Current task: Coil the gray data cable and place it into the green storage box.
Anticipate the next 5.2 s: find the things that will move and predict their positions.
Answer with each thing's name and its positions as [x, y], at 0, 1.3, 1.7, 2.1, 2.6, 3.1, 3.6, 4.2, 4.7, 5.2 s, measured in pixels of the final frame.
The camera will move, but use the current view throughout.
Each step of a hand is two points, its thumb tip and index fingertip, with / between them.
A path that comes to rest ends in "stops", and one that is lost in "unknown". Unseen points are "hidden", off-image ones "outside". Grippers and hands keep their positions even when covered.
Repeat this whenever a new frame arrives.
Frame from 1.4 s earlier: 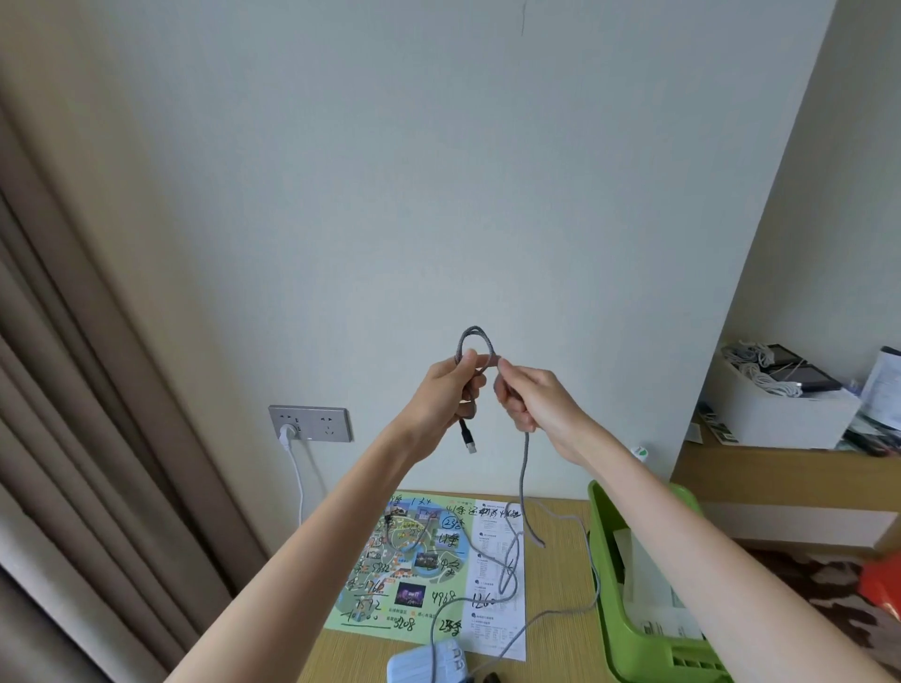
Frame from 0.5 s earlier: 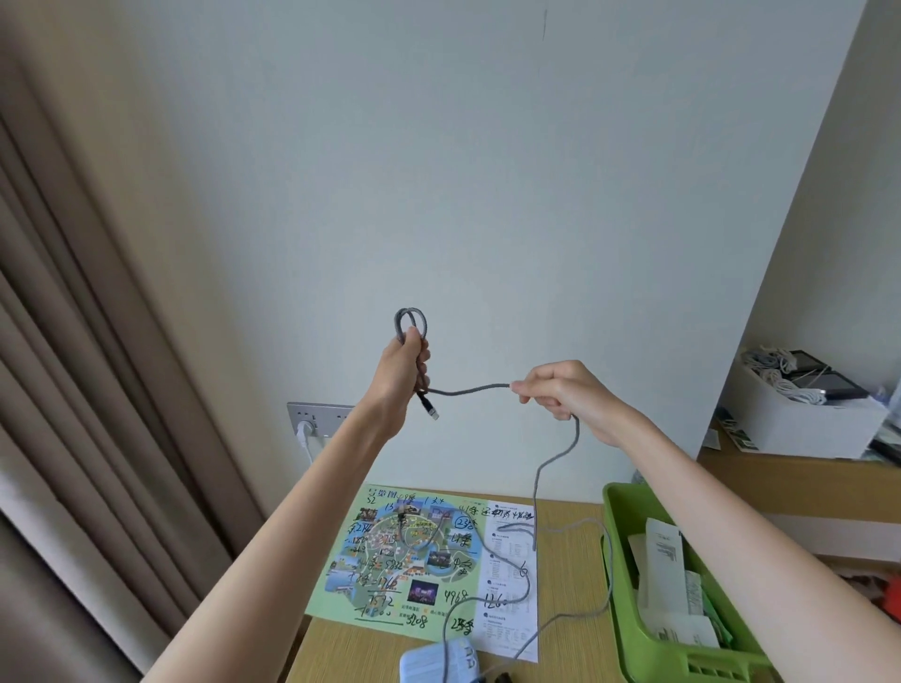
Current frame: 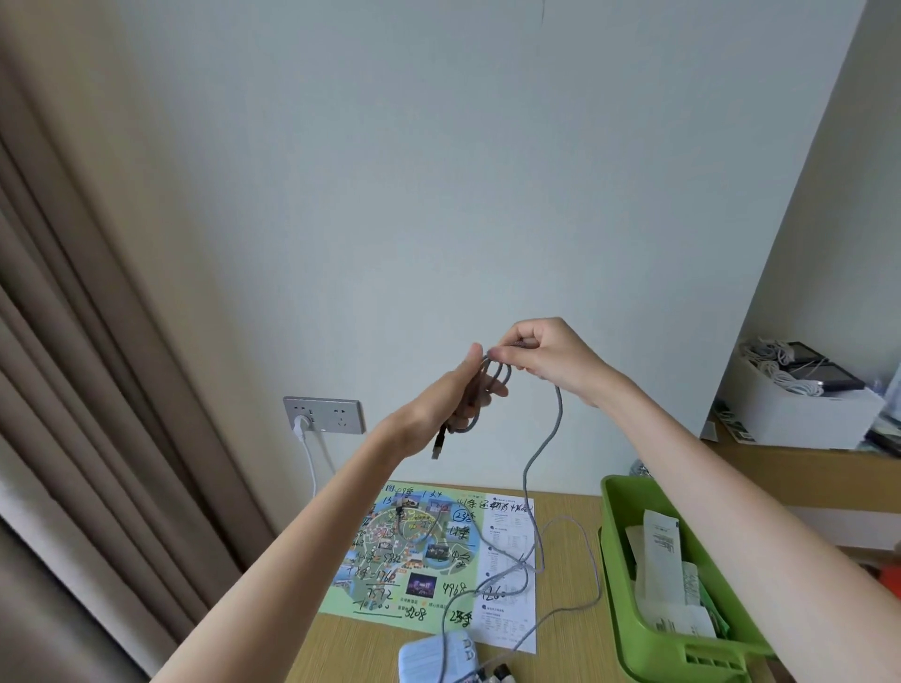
gray data cable: [483, 383] [474, 351] [426, 344] [447, 362] [487, 387] [486, 398] [505, 432] [466, 382] [478, 370] [407, 360]
left hand: [481, 345]/[503, 395] [475, 349]/[484, 371] [424, 338]/[428, 357] [449, 348]/[444, 373] [491, 395]/[491, 410] [501, 400]/[507, 425] [519, 404]/[523, 450] [465, 373]/[495, 390] [476, 372]/[493, 394] [407, 353]/[418, 366]
right hand: [491, 353]/[499, 359] [482, 376]/[491, 418] [496, 403]/[508, 415] [494, 362]/[494, 377] [492, 385]/[494, 369] [504, 382]/[512, 395] [513, 398]/[514, 408] [515, 377]/[515, 408] [483, 394]/[491, 430] [500, 385]/[516, 404]

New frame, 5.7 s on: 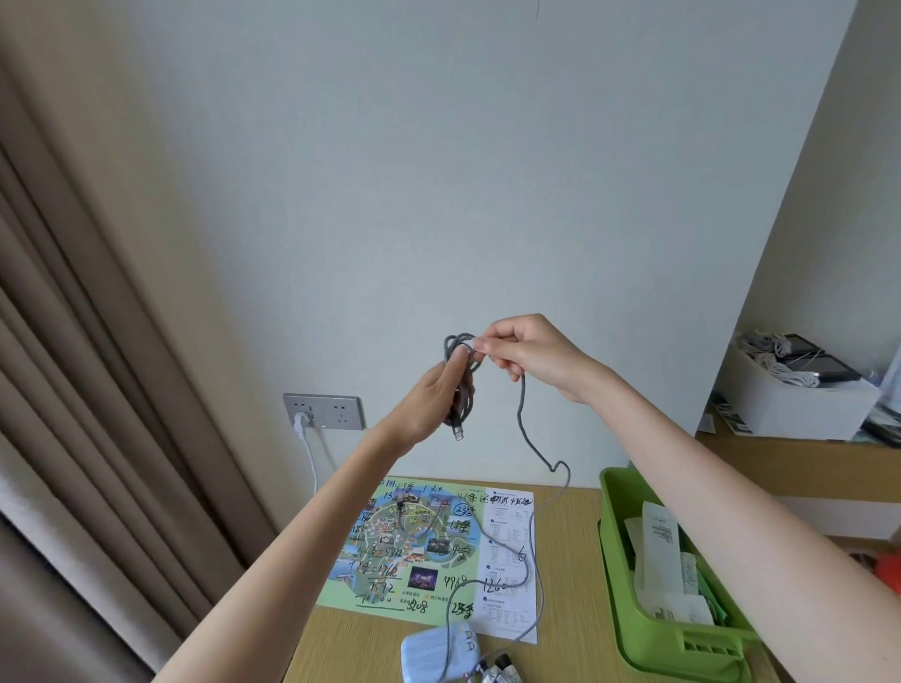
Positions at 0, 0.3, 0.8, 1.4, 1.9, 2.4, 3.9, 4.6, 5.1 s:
gray data cable: [463, 369] [483, 386] [446, 337] [449, 337] [423, 341] [495, 389] [336, 370] [313, 469] [316, 430]
left hand: [465, 344]/[471, 390] [493, 380]/[486, 412] [440, 331]/[471, 347] [451, 333]/[462, 359] [422, 331]/[427, 364] [504, 379]/[492, 413] [335, 349]/[333, 383] [325, 450]/[321, 496] [310, 414]/[346, 433]
right hand: [475, 340]/[478, 360] [468, 352]/[482, 347] [498, 345]/[494, 380] [470, 364]/[479, 408] [506, 360]/[529, 374] [477, 344]/[492, 354] [414, 416]/[435, 430] [333, 410]/[377, 438] [319, 432]/[337, 491]

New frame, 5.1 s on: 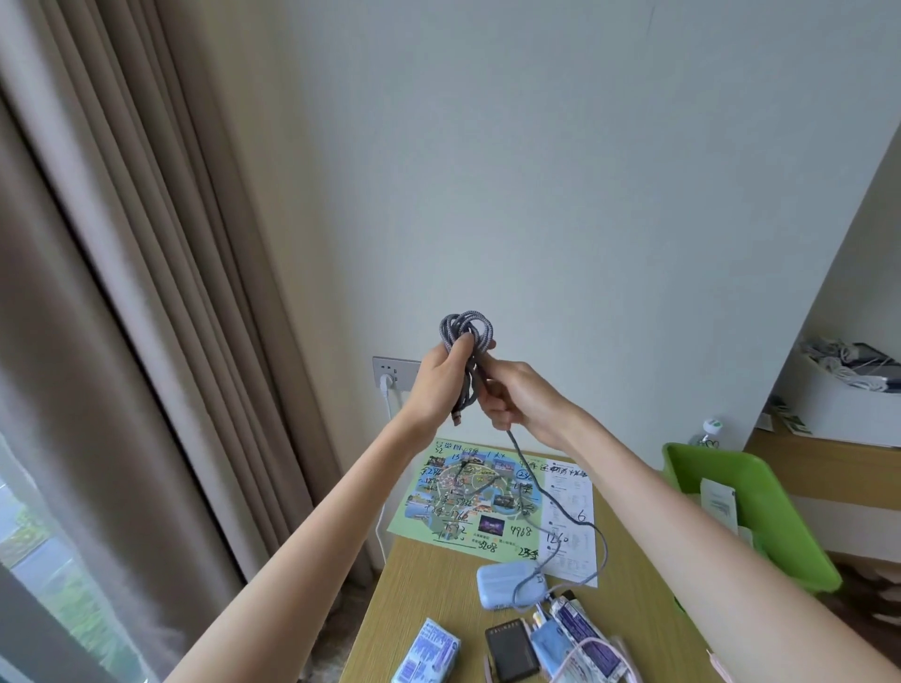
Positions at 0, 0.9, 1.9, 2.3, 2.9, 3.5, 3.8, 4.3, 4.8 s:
gray data cable: [470, 346] [450, 343] [491, 340] [496, 339] [429, 313] [489, 373] [508, 390] [488, 346] [477, 334]
left hand: [469, 333]/[490, 353] [450, 322]/[442, 353] [488, 329]/[491, 351] [496, 321]/[503, 361] [420, 291]/[437, 307] [501, 344]/[480, 383] [526, 370]/[507, 392] [488, 326]/[487, 343] [474, 312]/[480, 330]
right hand: [473, 348]/[486, 393] [513, 350]/[525, 365] [526, 336]/[534, 370] [497, 345]/[512, 390] [520, 339]/[565, 352] [510, 323]/[523, 341] [508, 320]/[525, 343] [516, 331]/[519, 369] [487, 347]/[502, 377]

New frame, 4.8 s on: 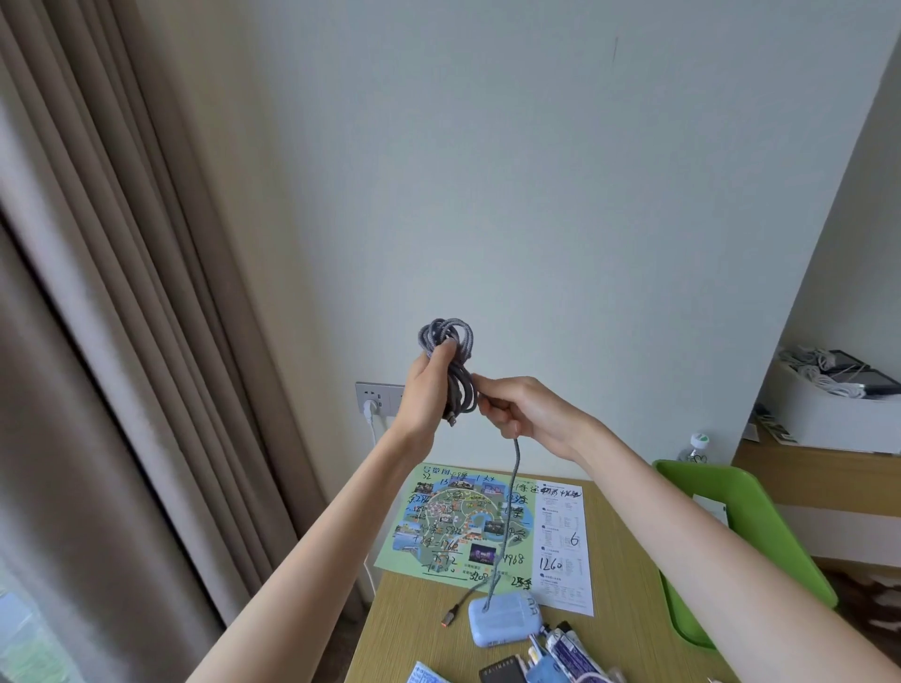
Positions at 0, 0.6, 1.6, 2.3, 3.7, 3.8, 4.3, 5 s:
gray data cable: [456, 365] [388, 353] [429, 400] [439, 376] [490, 434] [488, 419] [471, 367] [458, 374]
left hand: [452, 342]/[459, 360] [379, 329]/[375, 354] [440, 380]/[437, 403] [439, 357]/[450, 373] [521, 430]/[497, 442] [513, 406]/[493, 428] [470, 357]/[462, 375] [451, 355]/[461, 363]
right hand: [467, 378]/[483, 409] [463, 354]/[486, 372] [462, 352]/[469, 375] [447, 378]/[458, 410] [487, 366]/[506, 393] [501, 357]/[522, 389] [491, 370]/[499, 414] [489, 394]/[502, 429]

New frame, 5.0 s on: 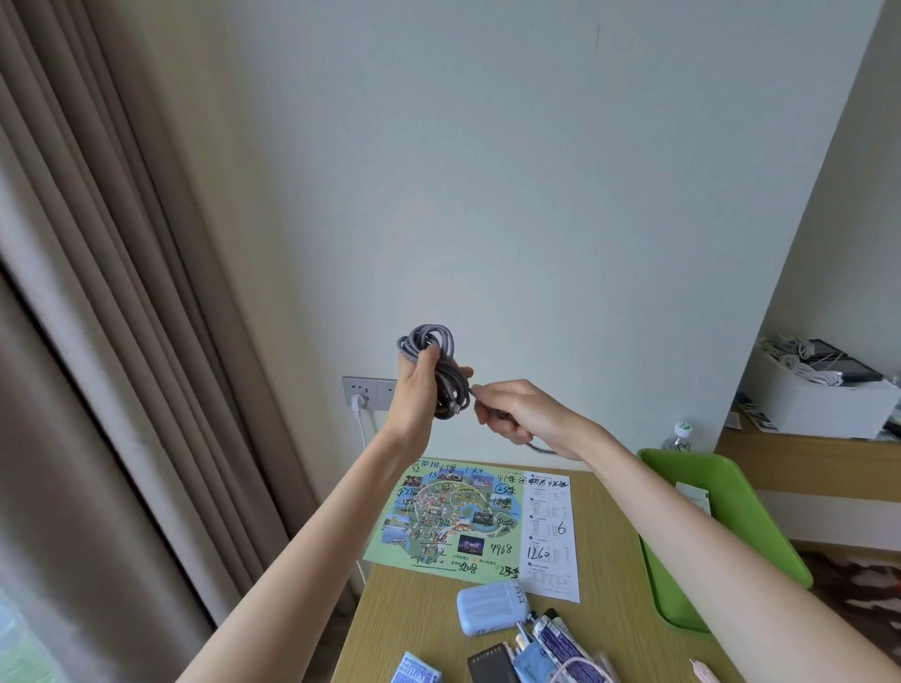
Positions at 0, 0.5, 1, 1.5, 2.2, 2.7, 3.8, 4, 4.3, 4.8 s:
gray data cable: [441, 366] [442, 385] [499, 429] [486, 406] [499, 410] [525, 431] [476, 372] [477, 368] [482, 364] [493, 363]
left hand: [434, 347]/[444, 355] [447, 359]/[445, 368] [515, 467]/[501, 386] [504, 434]/[480, 404] [506, 422]/[481, 430] [527, 443]/[513, 453] [486, 370]/[469, 371] [486, 364]/[469, 366] [494, 370]/[476, 364] [503, 382]/[495, 356]
right hand: [471, 386]/[485, 420] [497, 399]/[504, 404] [478, 409]/[478, 394] [493, 400]/[502, 398] [508, 406]/[531, 400] [506, 393]/[504, 392] [511, 382]/[497, 378] [501, 389]/[492, 379] [516, 369]/[507, 370] [508, 371]/[504, 374]

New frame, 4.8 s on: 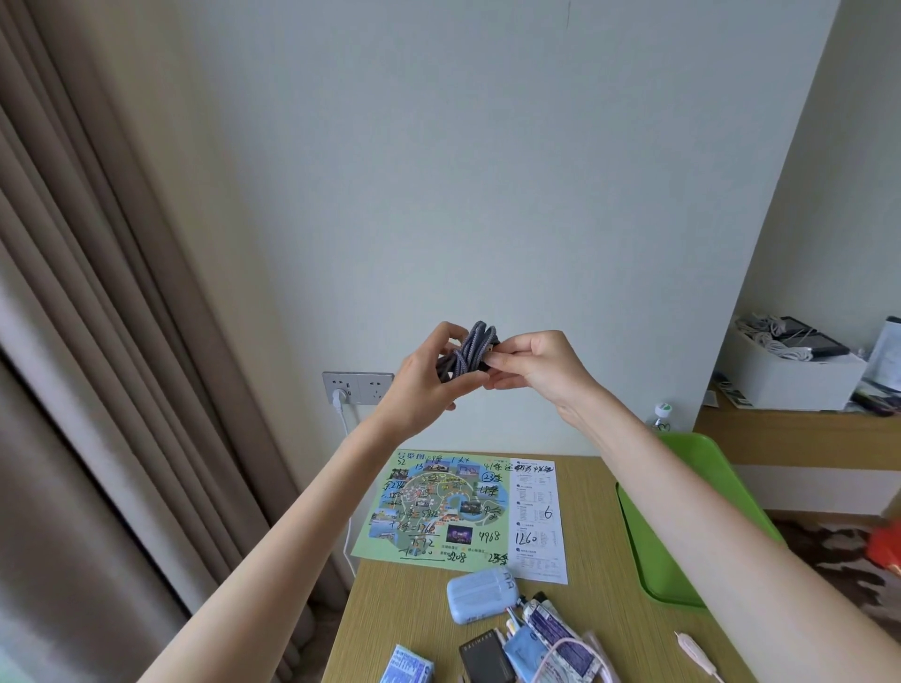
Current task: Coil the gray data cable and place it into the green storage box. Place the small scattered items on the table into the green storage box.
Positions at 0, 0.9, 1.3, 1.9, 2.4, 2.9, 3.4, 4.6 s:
gray data cable: [472, 352] [477, 363] [533, 411] [651, 458] [687, 478] [699, 487] [709, 544] [689, 548]
blue and white plastic packet: [535, 658] [535, 658] [535, 658] [535, 658] [535, 658] [535, 658] [535, 658] [554, 678]
left hand: [482, 371]/[473, 344] [492, 389]/[477, 353] [556, 435]/[536, 400] [660, 469]/[637, 461] [692, 481]/[669, 464] [716, 494]/[683, 467] [684, 545]/[690, 532] [517, 643]/[514, 637]
right hand: [488, 359]/[483, 362] [485, 364]/[492, 356] [546, 404]/[535, 386] [655, 453]/[659, 445] [690, 460]/[681, 471] [702, 465]/[716, 489] [708, 523]/[718, 527] [551, 629]/[559, 613]

